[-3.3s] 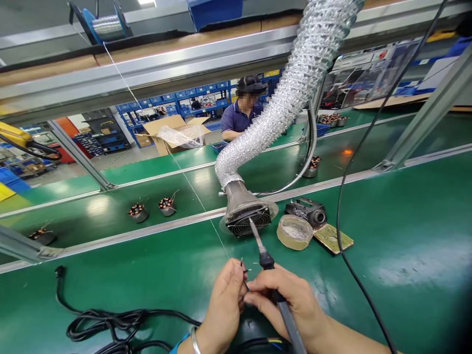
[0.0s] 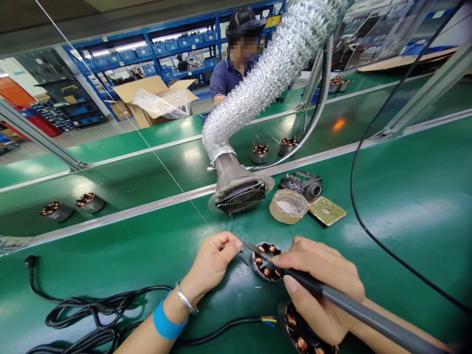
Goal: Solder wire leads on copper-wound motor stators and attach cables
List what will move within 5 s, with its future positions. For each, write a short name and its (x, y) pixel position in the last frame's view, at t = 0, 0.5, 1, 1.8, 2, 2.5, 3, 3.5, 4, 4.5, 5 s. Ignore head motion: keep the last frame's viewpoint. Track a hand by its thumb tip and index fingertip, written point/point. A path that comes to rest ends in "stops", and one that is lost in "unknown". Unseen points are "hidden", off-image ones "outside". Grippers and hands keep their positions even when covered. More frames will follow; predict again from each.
gray soldering iron: (336, 297) (340, 303) (341, 303) (300, 282) (288, 289) (293, 279) (299, 276) (299, 276) (291, 286) (391, 296) (374, 266)
small copper-wound stator: (268, 262) (268, 262) (268, 262) (268, 263) (268, 268) (267, 266) (266, 264) (268, 265) (266, 268) (278, 264) (278, 264)
thin silver solder wire: (162, 165) (161, 163) (162, 164) (158, 159) (160, 158) (161, 156) (159, 158) (160, 161) (155, 162) (153, 159) (157, 167)
left hand: (242, 242)/(238, 253) (242, 242)/(238, 253) (242, 242)/(238, 253) (244, 244)/(237, 258) (246, 250)/(245, 265) (250, 258)/(247, 269) (249, 252)/(245, 264) (249, 252)/(245, 267) (246, 254)/(242, 267) (247, 257)/(247, 271) (247, 258)/(247, 270)
right hand: (293, 274)/(275, 268) (298, 278)/(281, 272) (298, 277)/(280, 271) (265, 268)/(259, 258) (259, 264)/(250, 262) (260, 254)/(248, 253) (264, 254)/(255, 249) (264, 259)/(257, 253) (265, 259)/(253, 258) (326, 267)/(308, 249) (320, 259)/(305, 253)

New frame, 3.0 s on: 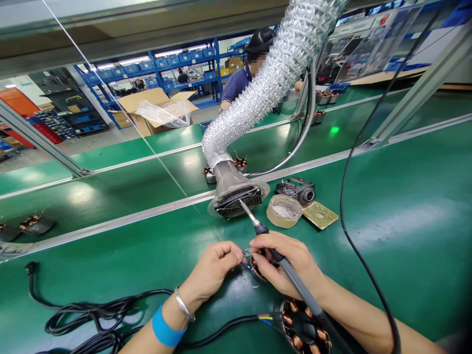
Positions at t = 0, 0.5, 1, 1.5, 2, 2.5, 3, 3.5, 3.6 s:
gray soldering iron: (292, 273) (291, 273) (285, 283) (369, 286) (357, 262) (359, 289) (372, 315) (369, 314) (371, 312)
small copper-wound stator: (263, 264) (264, 264) (263, 268) (273, 263) stops
thin silver solder wire: (164, 165) (165, 168) (160, 170) (158, 166) (162, 173) stops
right hand: (260, 255)/(252, 249) (261, 259)/(254, 252) (262, 259)/(250, 258) (315, 264)/(298, 248) (311, 257)/(298, 253) (310, 281)/(296, 272) (322, 296)/(304, 284) (318, 293)/(300, 282) (319, 288)/(304, 270)

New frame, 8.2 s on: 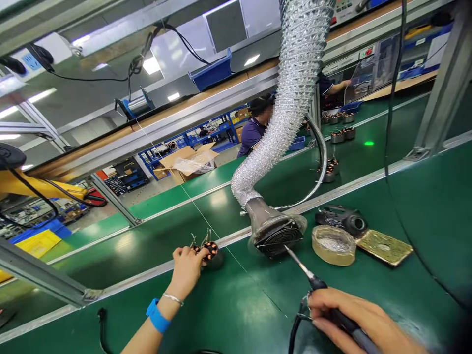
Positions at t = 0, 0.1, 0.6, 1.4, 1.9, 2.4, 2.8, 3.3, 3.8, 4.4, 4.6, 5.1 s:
gray soldering iron: (343, 321) (354, 331) (374, 347) (386, 342) (418, 340) (458, 334) (458, 346) outside outside (462, 305) (459, 305) (362, 337)
copper-wound stator with bare leads: (193, 254) (210, 259) (223, 263) stops
copper-wound stator with bare leads: (210, 252) (228, 259) (244, 262) stops
left hand: (201, 258)/(206, 254) (215, 264)/(222, 257) (314, 319)/(317, 323) (313, 301)/(309, 328) (307, 300)/(315, 332) (307, 303)/(319, 336) (308, 301)/(320, 334) (310, 303)/(321, 336) (312, 304)/(322, 337) (310, 305)/(321, 337) (310, 304)/(318, 333) (319, 315)/(312, 327)
right hand: (320, 316)/(314, 309) (322, 315)/(313, 307) (327, 318)/(317, 311) (336, 307)/(323, 297) (357, 305)/(334, 280) (388, 323)/(368, 311) (389, 336)/(364, 320) outside outside/(377, 350) (388, 273)/(375, 255) (385, 273)/(372, 255) (328, 316)/(316, 318)

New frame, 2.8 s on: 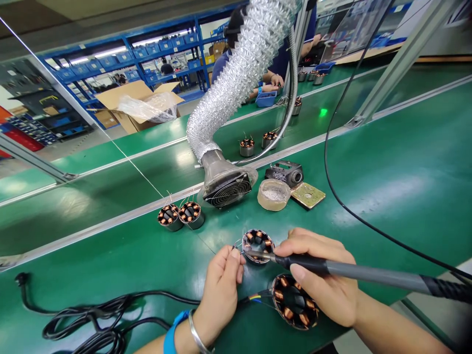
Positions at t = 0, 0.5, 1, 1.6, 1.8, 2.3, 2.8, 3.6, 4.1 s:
gray soldering iron: (339, 268) (342, 312) (347, 305) (344, 234) (339, 233) (273, 266) (281, 260) (281, 260) (276, 254)
left hand: (238, 245)/(243, 265) (240, 246)/(243, 267) (242, 247)/(244, 267) (240, 247)/(243, 267) (240, 247)/(242, 264) (245, 255)/(238, 262) (235, 247)/(233, 259) (238, 244)/(241, 259) (236, 247)/(231, 255)
right hand: (293, 266)/(279, 257) (300, 291)/(278, 288) (305, 288)/(283, 282) (305, 216)/(301, 203) (302, 216)/(298, 202) (252, 254)/(242, 258) (257, 254)/(249, 251) (256, 255)/(249, 248) (252, 245)/(246, 241)

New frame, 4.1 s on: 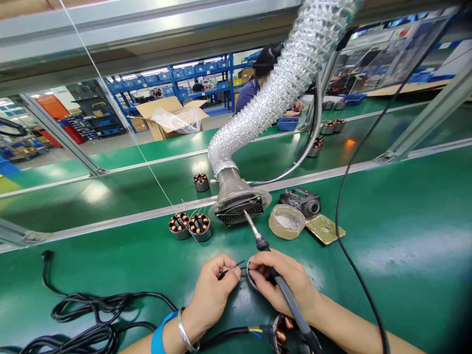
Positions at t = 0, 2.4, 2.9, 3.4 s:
gray soldering iron: (283, 286) hidden hidden (183, 261)
small copper-wound stator: (260, 274) hidden hidden (165, 239)
large copper-wound stator: (295, 337) hidden hidden (176, 291)
black power cable with plug: (92, 306) (66, 346) outside (3, 230)
black power cable with plug: (77, 342) outside outside (10, 241)
left hand: (241, 268)/(235, 276) (93, 336)/(99, 298) outside (4, 247)/outside

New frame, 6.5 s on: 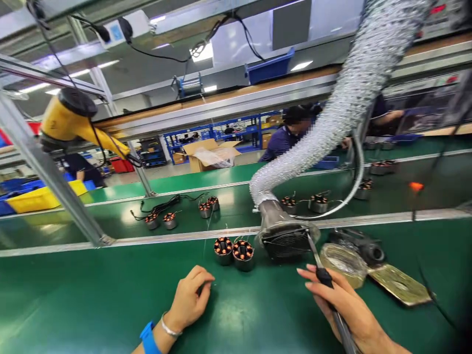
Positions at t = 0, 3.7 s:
gray soldering iron: (336, 310) (396, 258)

